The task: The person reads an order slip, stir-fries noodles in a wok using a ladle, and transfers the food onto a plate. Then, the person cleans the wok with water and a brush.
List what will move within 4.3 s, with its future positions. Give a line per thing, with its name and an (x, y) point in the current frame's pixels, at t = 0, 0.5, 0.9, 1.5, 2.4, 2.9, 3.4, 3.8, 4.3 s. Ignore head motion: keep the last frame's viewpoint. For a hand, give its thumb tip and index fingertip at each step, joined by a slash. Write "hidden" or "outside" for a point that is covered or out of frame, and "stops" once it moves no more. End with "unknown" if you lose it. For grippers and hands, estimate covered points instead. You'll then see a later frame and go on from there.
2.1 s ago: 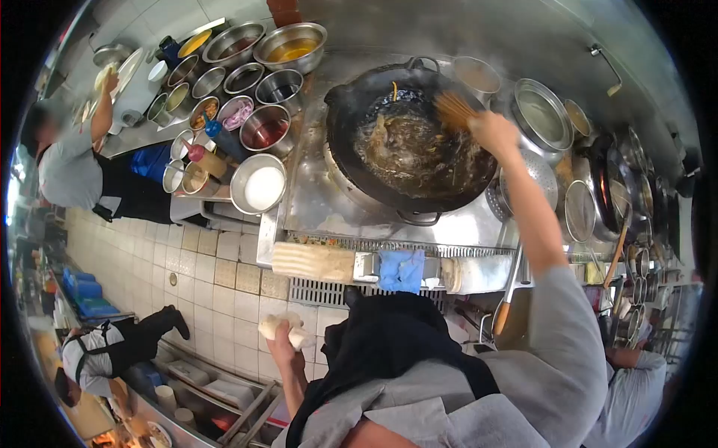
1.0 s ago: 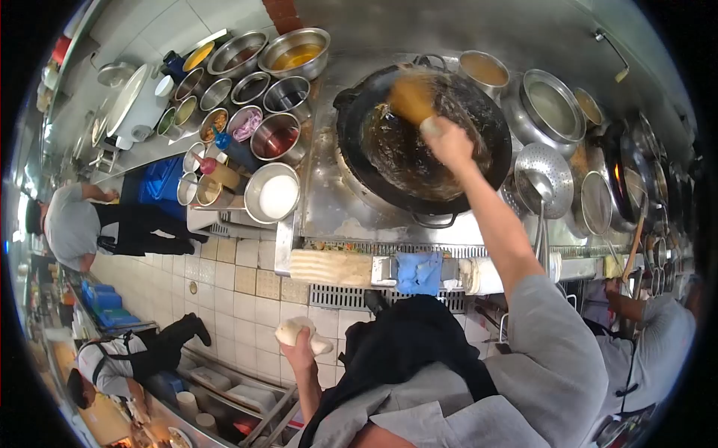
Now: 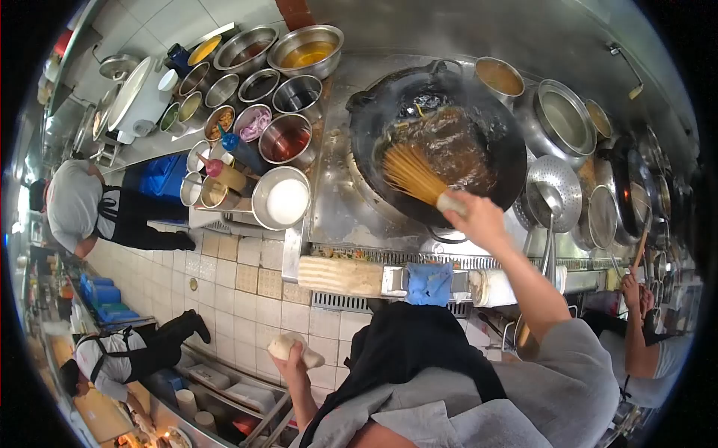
black wok: (440, 148) (440, 148) (440, 148) (440, 148) (441, 150) (453, 161) (459, 168) (459, 164) (458, 160)
bamboo wok brush: (426, 185) (477, 165) (456, 177) (498, 165) (506, 201) (534, 229) (534, 225) (526, 220) (515, 217)
rolled white cloth: (294, 351) (311, 348) (337, 323) (358, 319) (435, 231) (433, 265) (420, 280) (411, 286) (404, 288)
left hand: (297, 343)/(282, 335) (315, 339)/(298, 333) (341, 315)/(324, 304) (366, 316)/(352, 300) (434, 213)/(440, 218) (438, 255)/(436, 255) (423, 269)/(423, 269) (412, 276)/(419, 273) (403, 280)/(414, 278)
right hand: (447, 202)/(450, 184) (497, 180)/(496, 169) (489, 203)/(489, 195) (519, 188)/(520, 185) (540, 258)/(538, 242) (554, 290)/(555, 268) (553, 298)/(556, 271) (543, 299)/(547, 267) (531, 305)/(535, 268)

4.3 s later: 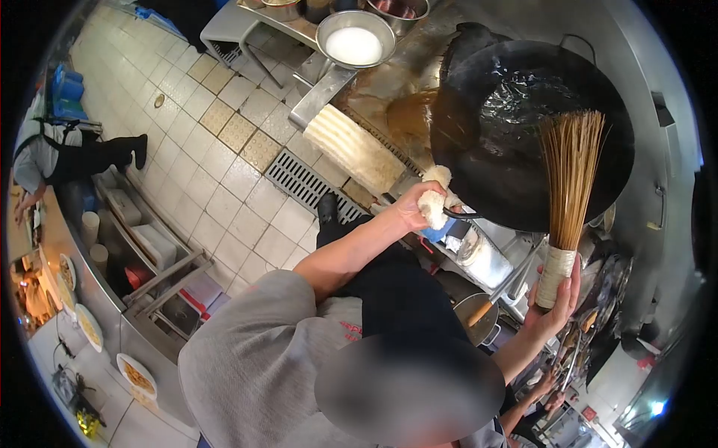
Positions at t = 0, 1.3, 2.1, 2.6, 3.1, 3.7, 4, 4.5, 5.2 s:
black wok: (532, 136) (507, 113) stops
bamboo wok brush: (567, 208) (501, 246) stops
rolled white cloth: (434, 198) (473, 163) (387, 213) (388, 230) (391, 206) (370, 213) (351, 231) (376, 208) (400, 202)
steel ladle with wooden handle: (510, 280) (542, 274) (619, 224) (617, 234) (621, 273) (617, 261) (609, 232) (622, 278) (605, 295)
left hand: (439, 189)/(450, 196) (481, 159)/(480, 156) (401, 208)/(393, 194) (400, 223)/(391, 208) (406, 206)/(400, 188) (378, 203)/(377, 196) (356, 220)/(358, 215) (386, 198)/(382, 190) (414, 195)/(412, 187)
right hand: (569, 279)/(574, 254) (510, 294)/(518, 296) (611, 217)/(611, 222) (595, 228)/(593, 228) (587, 285)/(590, 269) (578, 276)/(582, 265) (590, 236)/(589, 237) (579, 305)/(578, 281) (505, 340)/(513, 301)

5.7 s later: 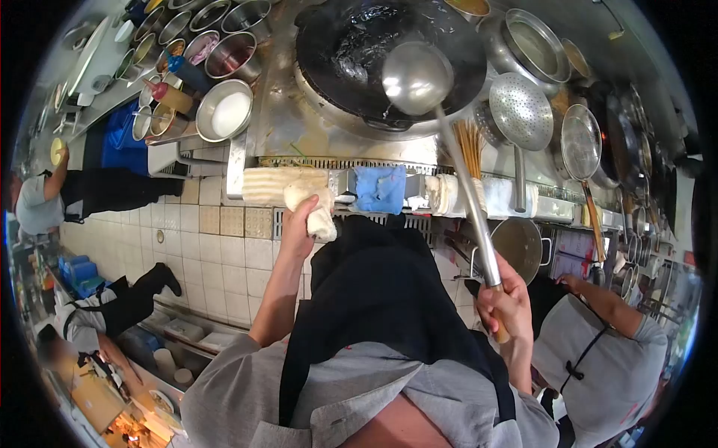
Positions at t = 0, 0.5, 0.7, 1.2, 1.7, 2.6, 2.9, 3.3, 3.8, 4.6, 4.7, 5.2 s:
bamboo wok brush: (470, 168) (470, 168) (469, 168) (433, 95) (406, 56) (443, 49) (377, 63) (458, 52) (376, 50) (362, 65) (378, 86) (375, 74)
rolled white cloth: (312, 211) (318, 204) (323, 199) (287, 244) (277, 277) (274, 266) (278, 245) (277, 259) (271, 250) (255, 244) (256, 247) (262, 241)
steel ladle with wooden handle: (460, 174) (516, 172) (509, 172) stops
left hand: (313, 198)/(316, 190) (321, 192)/(323, 185) (326, 189)/(329, 183) (285, 236)/(289, 227) (268, 265)/(276, 258) (268, 256)/(274, 249) (271, 242)/(275, 232) (269, 252)/(275, 245) (266, 245)/(270, 238) (250, 234)/(256, 226) (250, 237)/(256, 230) (258, 229)/(260, 222)
right hand: (487, 295)/(485, 248) (497, 224)/(514, 210) (476, 198)/(495, 186) (467, 113)/(466, 98) (421, 61)/(423, 55) (456, 54)/(461, 51) (406, 80)/(405, 73) (488, 69)/(484, 56) (392, 67)/(394, 59) (381, 81)/(388, 64) (396, 93)/(400, 75) (390, 79)/(397, 63)

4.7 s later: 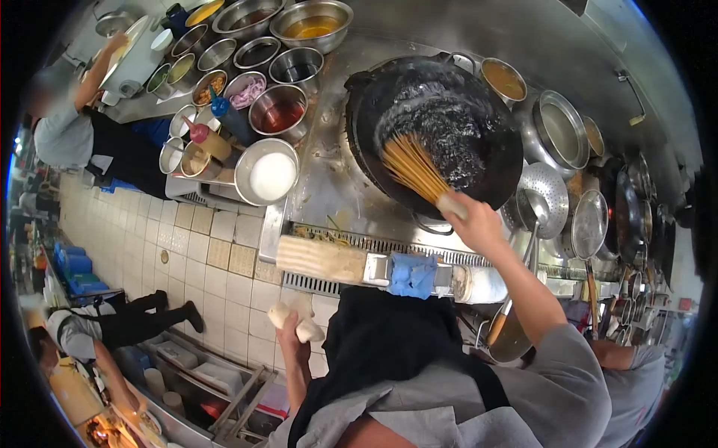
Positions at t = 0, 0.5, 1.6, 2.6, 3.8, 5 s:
bamboo wok brush: (426, 179) (422, 165) (470, 105) (467, 132) (435, 168) (435, 232)
rolled white cloth: (295, 323) (303, 319) (340, 301) (346, 315) (410, 230) (374, 217)
left hand: (292, 314)/(294, 304) (302, 309)/(300, 299) (346, 294)/(338, 279) (349, 307)/(346, 297) (408, 209)/(416, 216) (387, 212)/(383, 202)
right hand: (449, 201)/(454, 181) (445, 184)/(451, 165) (499, 126)/(500, 126) (502, 144)/(499, 136) (483, 203)/(481, 197) (469, 299)/(474, 281)

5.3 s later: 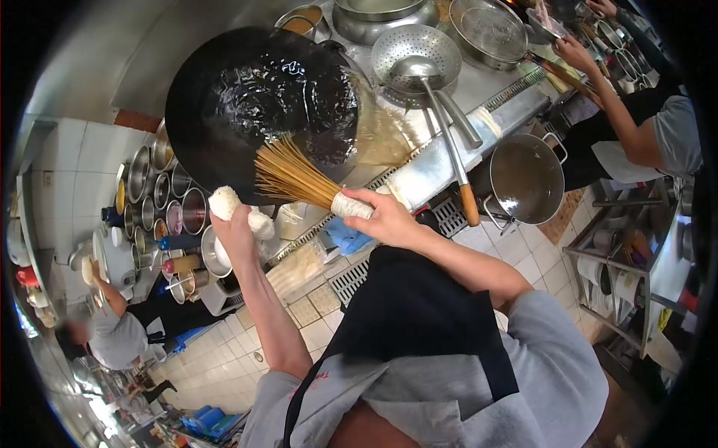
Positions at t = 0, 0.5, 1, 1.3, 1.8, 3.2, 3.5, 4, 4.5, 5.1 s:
black wok: (263, 116) (258, 140) (280, 130) (283, 122) stops
bamboo wok brush: (314, 186) (312, 182) (413, 144) stops
rolled white cloth: (241, 212) (288, 255) (288, 214) (293, 200) (350, 217) (351, 225) stops
steel ladle with wooden handle: (444, 132) (444, 132) (444, 130) (437, 64) (397, 16) (419, 13) (443, 36) (467, 108) (458, 58) (450, 118)
perforated steel skimmer: (415, 59) (415, 59) (415, 59) (415, 59) (415, 59) (415, 59) (414, 58) (393, 55) (407, 55) (411, 67)
left hand: (244, 205)/(230, 194) (290, 245)/(262, 243) (281, 207)/(280, 205) (289, 191)/(289, 189) (368, 224)/(341, 207) (470, 111)/(441, 92) (454, 107)/(445, 102) (422, 107)/(420, 106) (435, 110)/(433, 109) (398, 149)/(392, 140)
right hand: (351, 219)/(349, 192) (358, 201)/(356, 173) (461, 191)/(464, 178) (457, 128)/(457, 130) (422, 24)/(419, 28) (441, 19)/(450, 24) (485, 52)/(476, 50) (508, 157)/(494, 133) (500, 135)/(495, 103) (480, 185)/(482, 154)

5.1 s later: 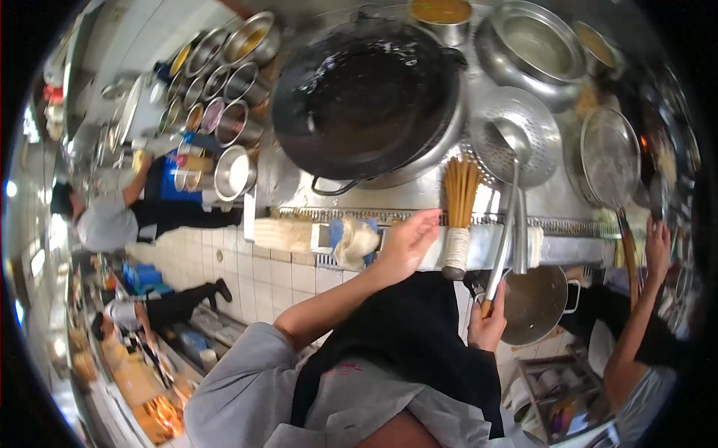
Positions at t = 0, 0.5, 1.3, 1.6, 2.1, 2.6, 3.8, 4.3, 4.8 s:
left hand: (436, 231)/(439, 215) (344, 205)/(330, 186) (312, 362)/(306, 358) (345, 375)/(341, 372) (321, 368)/(320, 366) (261, 340)/(275, 340) (209, 307)/(218, 310) (249, 318)/(254, 322) (204, 302)/(208, 303)
right hand: (479, 304)/(504, 280) (463, 285)/(472, 258) (317, 321)/(314, 305) (324, 318)/(324, 306) (336, 299)/(345, 296) (306, 267)/(315, 266) (194, 282)/(200, 277) (183, 276)/(188, 273) (151, 278)/(155, 279)

